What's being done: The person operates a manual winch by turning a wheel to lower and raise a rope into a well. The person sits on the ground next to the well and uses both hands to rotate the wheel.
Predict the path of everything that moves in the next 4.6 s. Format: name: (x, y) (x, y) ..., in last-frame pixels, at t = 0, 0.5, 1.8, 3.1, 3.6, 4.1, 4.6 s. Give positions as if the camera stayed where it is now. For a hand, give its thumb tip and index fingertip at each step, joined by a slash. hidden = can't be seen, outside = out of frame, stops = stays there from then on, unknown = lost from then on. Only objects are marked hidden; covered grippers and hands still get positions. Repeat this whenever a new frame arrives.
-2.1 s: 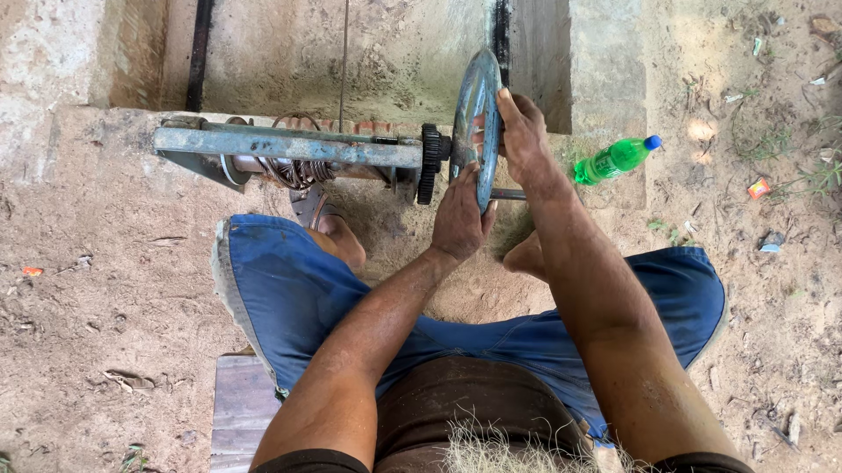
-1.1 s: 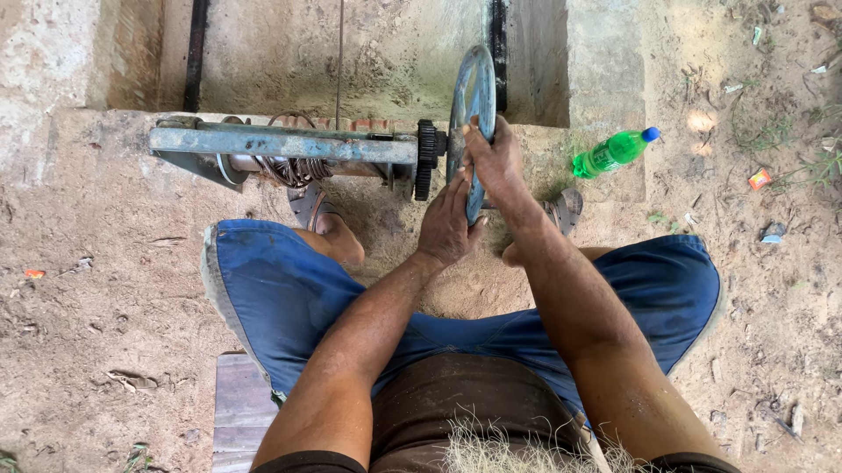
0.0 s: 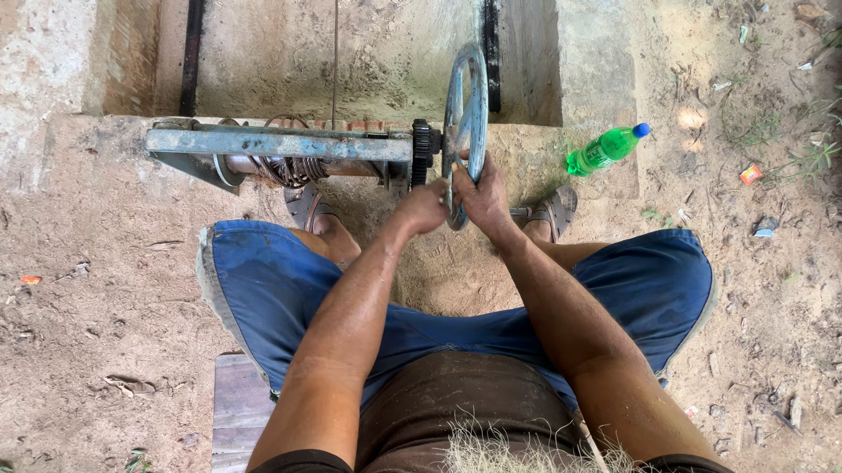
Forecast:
blue metal winch handwheel: (466, 135) (466, 137) (464, 136) (474, 135) (480, 137) (487, 121) (488, 114)
left hand: (444, 210)/(447, 185) (453, 164)/(442, 147) (476, 155)/(457, 136) (496, 177)/(475, 151) (504, 194)/(490, 166) (515, 200)/(495, 170) (476, 138)/(476, 131)
right hand: (457, 168)/(463, 157) (456, 168)/(463, 159) (457, 186)/(458, 180) (490, 192)/(483, 194) (510, 91)/(494, 83) (501, 84)/(508, 81) (504, 115)/(517, 88)

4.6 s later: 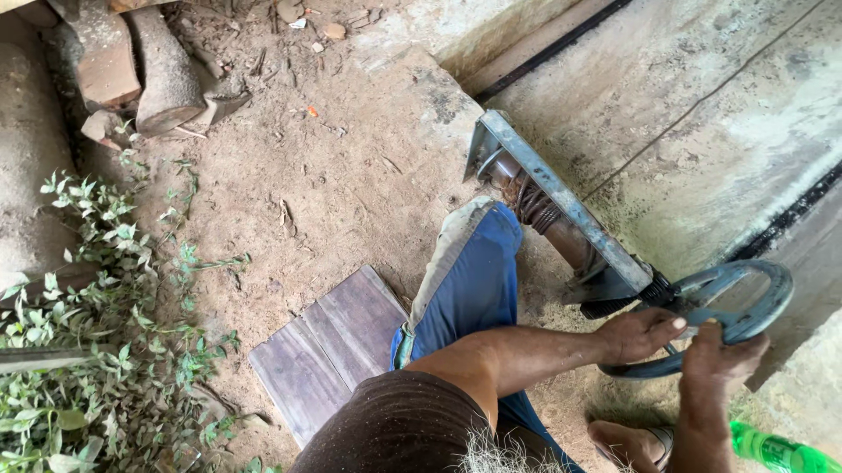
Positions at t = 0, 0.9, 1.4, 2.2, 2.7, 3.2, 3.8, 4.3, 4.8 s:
blue metal winch handwheel: (700, 317) (683, 332) (675, 313) (679, 301) (683, 309) (678, 312) (663, 311) (674, 314) (680, 314)
left hand: (680, 324)/(671, 316) (733, 328)/(697, 296) (706, 326)/(694, 289) (695, 341)/(683, 309) (672, 352)/(671, 312) (645, 364)/(647, 331) (605, 369)/(617, 345) (590, 331)/(586, 328) (721, 281)/(697, 276)
right hand: (713, 331)/(744, 325) (628, 358)/(670, 357) (607, 341)/(623, 340) (588, 342)/(591, 342) (665, 346)/(651, 348) (746, 275)/(744, 283) (701, 292)/(724, 291) (678, 312)/(710, 312) (618, 342)/(652, 343)

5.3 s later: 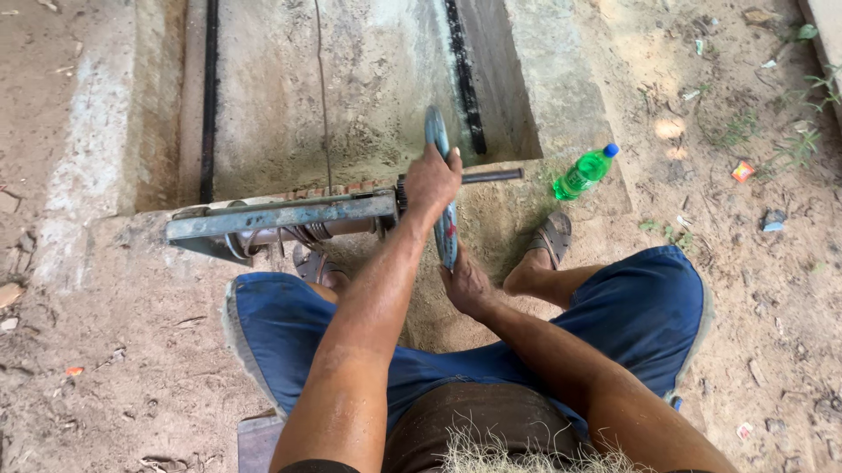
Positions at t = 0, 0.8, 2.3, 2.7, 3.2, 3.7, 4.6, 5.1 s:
left hand: (454, 152)/(437, 157) (467, 236)/(448, 219) (444, 128)/(421, 138) (445, 155)/(425, 159) (451, 201)/(428, 185) (456, 257)/(436, 240) (420, 147)/(406, 146) (444, 145)/(421, 148)
right hand: (443, 268)/(460, 236) (467, 163)/(470, 169) (430, 269)/(445, 250) (437, 274)/(446, 249) (459, 140)/(453, 153) (419, 154)/(441, 138) (429, 223)/(437, 207) (443, 232)/(447, 232)

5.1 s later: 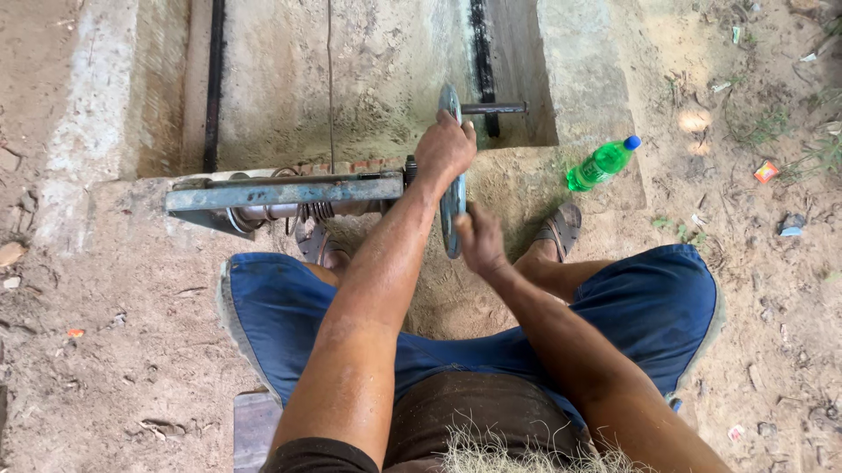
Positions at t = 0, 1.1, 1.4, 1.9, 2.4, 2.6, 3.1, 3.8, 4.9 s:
left hand: (468, 120)/(444, 122) (467, 243)/(449, 227) (460, 253)/(452, 234) (429, 186)/(428, 182) (470, 109)/(447, 118) (472, 130)/(444, 124) (473, 222)/(453, 211) (449, 258)/(440, 242) (473, 127)/(451, 130)
right hand: (460, 212)/(463, 213) (435, 114)/(447, 121) (445, 137)/(447, 150) (451, 186)/(461, 189) (444, 242)/(453, 238) (455, 250)/(456, 242) (481, 133)/(466, 149) (449, 151)/(459, 146) (448, 249)/(461, 234)

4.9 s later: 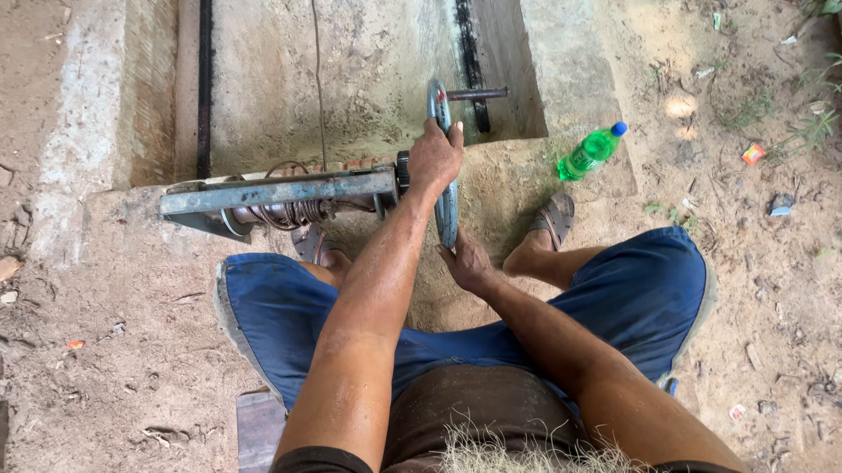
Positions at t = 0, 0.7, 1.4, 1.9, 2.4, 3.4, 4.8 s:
left hand: (459, 125)/(437, 130) (460, 192)/(438, 178) (459, 252)/(448, 237) (427, 237)/(430, 234) (447, 117)/(429, 124) (461, 244)/(447, 235) (458, 123)/(434, 128)
right hand: (441, 248)/(453, 233) (480, 139)/(477, 140) (426, 129)/(431, 139) (422, 203)/(434, 185) (432, 259)/(451, 223) (420, 118)/(429, 118) (436, 221)/(452, 197)

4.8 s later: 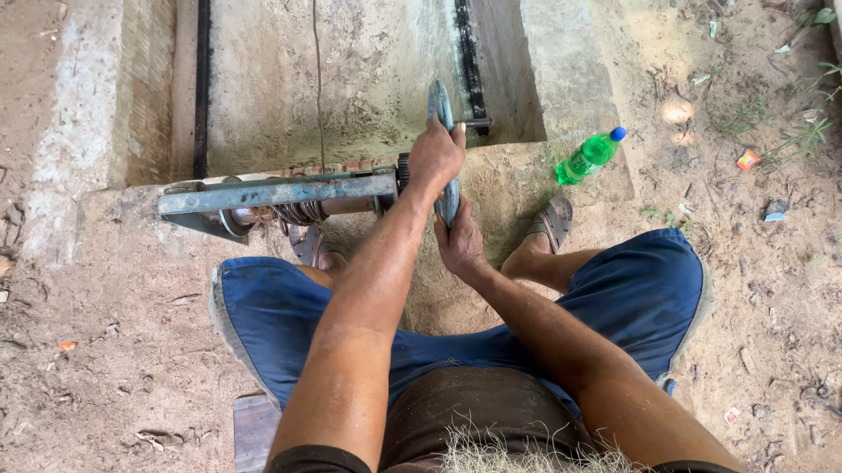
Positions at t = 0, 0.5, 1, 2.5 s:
left hand: (461, 123)/(436, 127) (466, 174)/(442, 160) (467, 199)/(439, 174) (462, 112)/(439, 116)
right hand: (438, 218)/(454, 195) (499, 170)/(480, 170) (447, 115)/(444, 100) (444, 232)/(451, 219)

